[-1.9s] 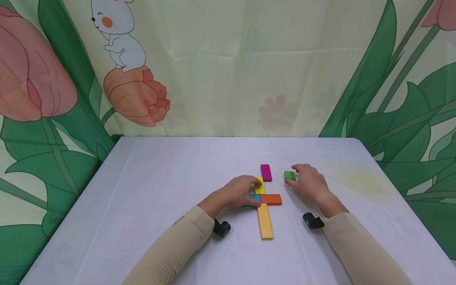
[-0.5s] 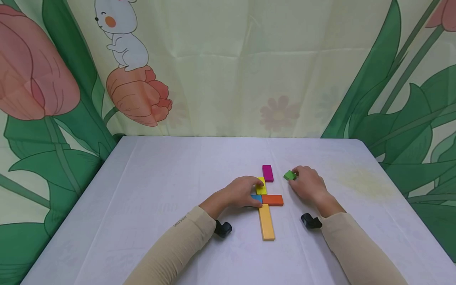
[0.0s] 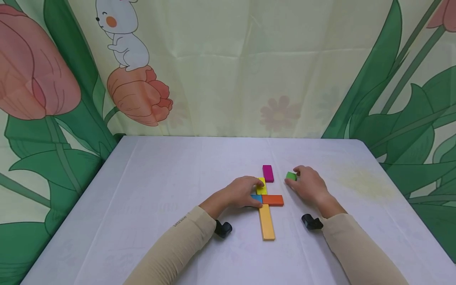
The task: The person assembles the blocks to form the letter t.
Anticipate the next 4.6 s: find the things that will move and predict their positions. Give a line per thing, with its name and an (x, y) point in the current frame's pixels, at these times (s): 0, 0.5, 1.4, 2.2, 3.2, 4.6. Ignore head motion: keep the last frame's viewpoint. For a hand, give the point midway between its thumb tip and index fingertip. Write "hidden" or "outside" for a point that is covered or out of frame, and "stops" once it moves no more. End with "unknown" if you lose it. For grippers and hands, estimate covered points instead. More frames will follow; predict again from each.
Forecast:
green square block: (291, 176) (290, 176) (291, 181) (288, 200) (282, 220) (279, 238)
right hand: (293, 177) (292, 177) (294, 181) (289, 200) (282, 222) (281, 239)

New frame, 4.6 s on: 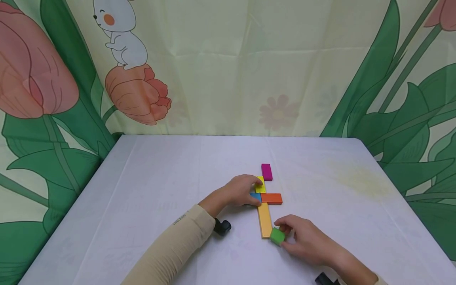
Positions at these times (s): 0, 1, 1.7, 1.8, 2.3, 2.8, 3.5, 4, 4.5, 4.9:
green square block: (278, 236) (277, 248) stops
right hand: (279, 237) (280, 247) (277, 247) (276, 247) (275, 246) (275, 247) (281, 233) (286, 195) (279, 177) (274, 173)

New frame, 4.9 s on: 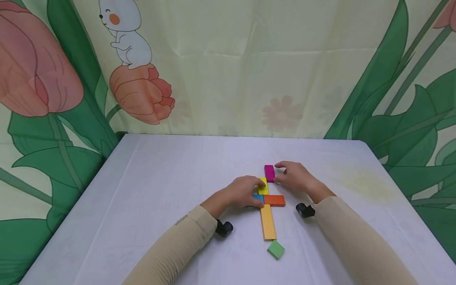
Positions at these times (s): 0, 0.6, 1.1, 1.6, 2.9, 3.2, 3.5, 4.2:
magenta rectangular block: (270, 173) (269, 173) (269, 171) (271, 170) (277, 173) (281, 177) (285, 185) (288, 208)
right hand: (277, 174) (274, 173) (273, 173) (278, 173) (280, 173) (284, 178) (287, 188) (290, 212)

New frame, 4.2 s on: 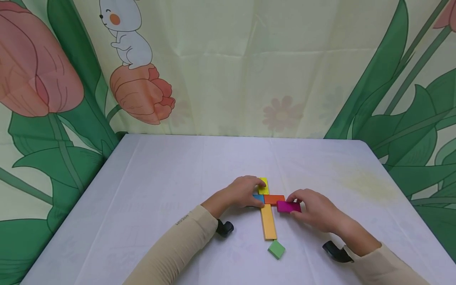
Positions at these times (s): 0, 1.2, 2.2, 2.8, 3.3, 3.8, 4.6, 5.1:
magenta rectangular block: (289, 207) (296, 235) (300, 251) (300, 255) stops
right hand: (291, 212) (297, 240) (301, 256) (301, 260) (300, 261) (299, 261) (297, 256) (296, 248)

